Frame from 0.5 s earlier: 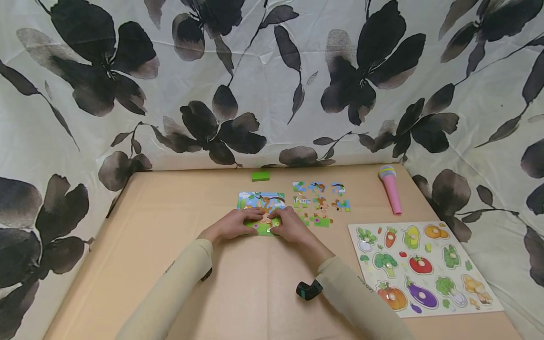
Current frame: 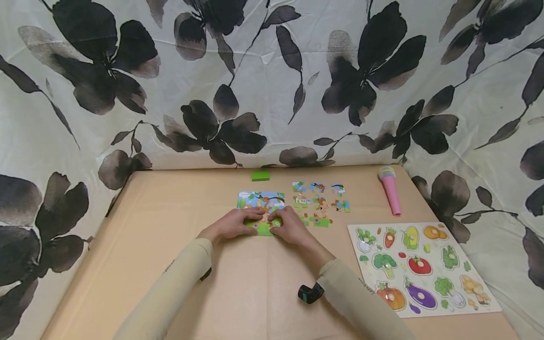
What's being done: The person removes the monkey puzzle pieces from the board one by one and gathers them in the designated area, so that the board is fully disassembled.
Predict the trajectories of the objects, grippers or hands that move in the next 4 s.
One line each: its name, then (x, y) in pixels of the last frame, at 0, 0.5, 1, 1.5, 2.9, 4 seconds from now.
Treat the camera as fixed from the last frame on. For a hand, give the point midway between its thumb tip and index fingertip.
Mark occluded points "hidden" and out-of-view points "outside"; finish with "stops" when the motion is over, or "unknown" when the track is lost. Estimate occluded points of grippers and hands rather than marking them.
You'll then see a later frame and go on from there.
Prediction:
green monkey puzzle piece: (275, 222) (275, 223) (277, 220) (293, 217) (339, 220) (338, 220)
right hand: (267, 227) (267, 227) (269, 223) (286, 219) (336, 220) (337, 220)

